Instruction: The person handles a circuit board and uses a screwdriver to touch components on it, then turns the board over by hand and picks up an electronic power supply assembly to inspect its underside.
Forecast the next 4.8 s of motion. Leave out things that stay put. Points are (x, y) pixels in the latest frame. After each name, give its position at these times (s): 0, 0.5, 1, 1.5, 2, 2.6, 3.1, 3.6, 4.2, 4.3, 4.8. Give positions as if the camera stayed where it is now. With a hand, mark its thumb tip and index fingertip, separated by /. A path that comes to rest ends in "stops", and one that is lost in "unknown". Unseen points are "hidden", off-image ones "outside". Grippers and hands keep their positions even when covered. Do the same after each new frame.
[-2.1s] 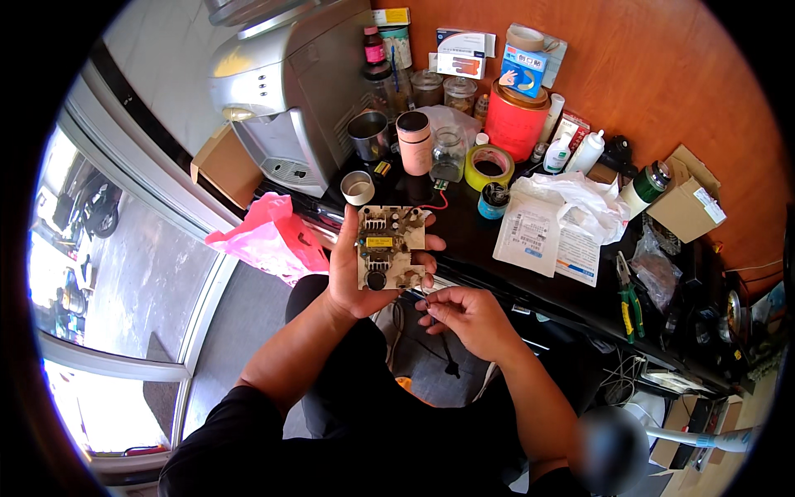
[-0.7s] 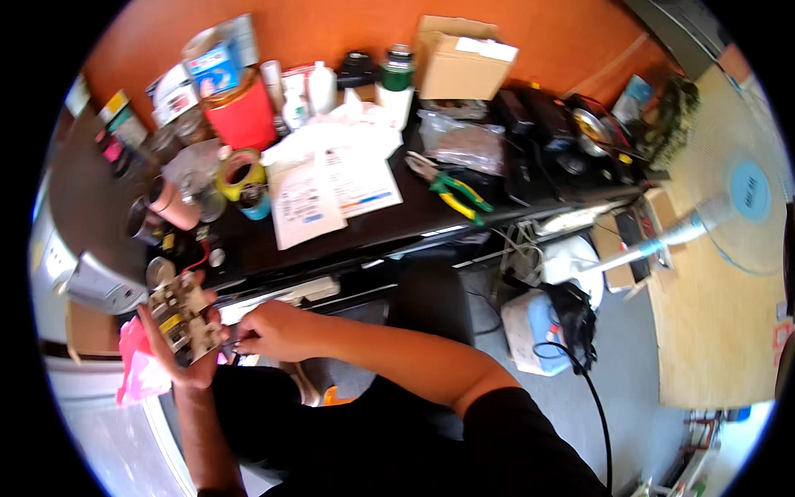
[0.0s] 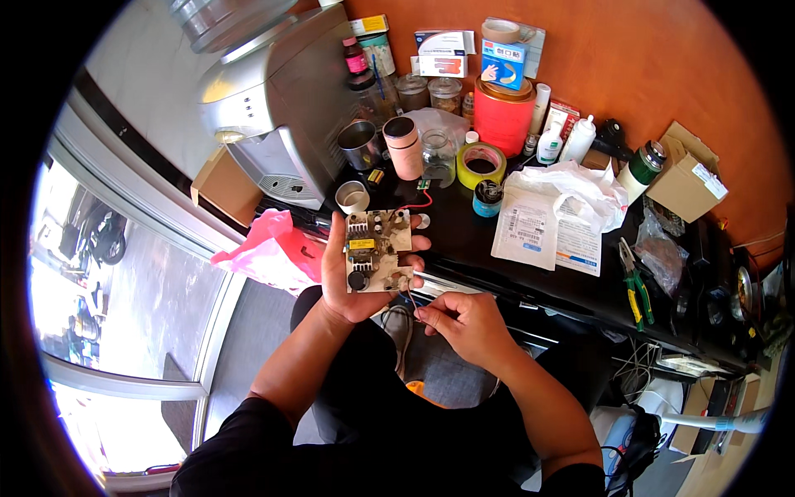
right hand: (418, 315)/(424, 318) (428, 313)/(428, 306) (419, 315)/(426, 306) (417, 308)/(420, 303) (412, 318)/(420, 312) (423, 306)/(423, 300) (440, 286)/(427, 292) (462, 266)/(428, 282) (439, 287)/(423, 291) (441, 285)/(424, 290) (436, 290)/(420, 297)

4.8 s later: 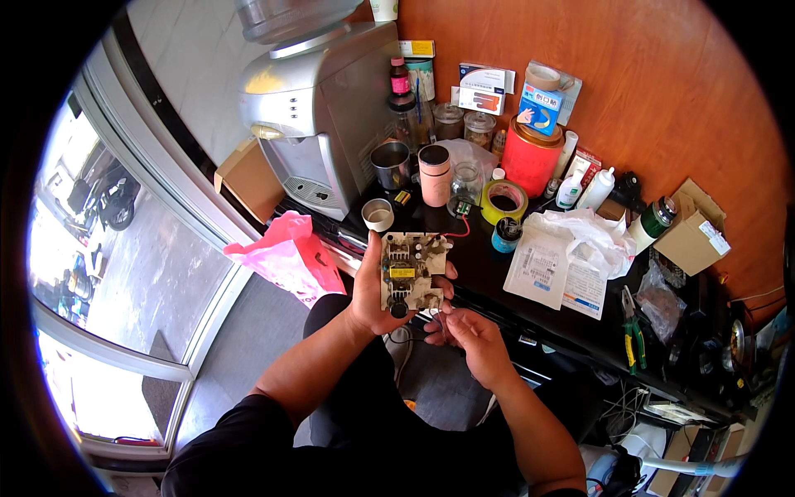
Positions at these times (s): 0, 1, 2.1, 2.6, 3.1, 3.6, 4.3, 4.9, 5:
right hand: (452, 316)/(435, 320) (447, 315)/(428, 319) (450, 314)/(431, 321) (450, 317)/(431, 317) (442, 324)/(438, 313) (441, 324)/(437, 315) (442, 323)/(436, 315) (441, 325)/(436, 317) (441, 329)/(435, 316)

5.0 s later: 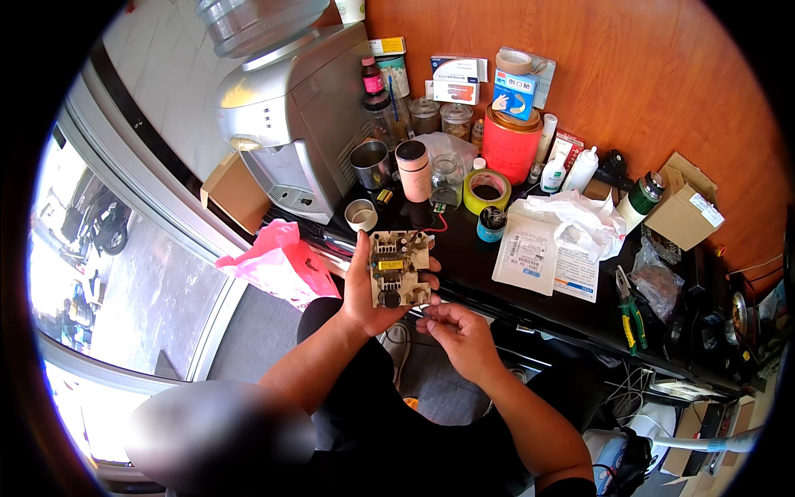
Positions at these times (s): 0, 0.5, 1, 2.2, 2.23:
power supply circuit board with wires: (400, 268) (422, 296) (431, 301) (475, 323) (478, 325)
left hand: (358, 230)/(430, 240) (390, 244)/(459, 276) (411, 258)/(462, 280) (465, 344)/(459, 285) (471, 354)/(461, 290)
right hand: (431, 325)/(424, 312) (512, 263)/(490, 258) (522, 266)/(514, 252) (535, 279)/(504, 277) (536, 281)/(506, 281)

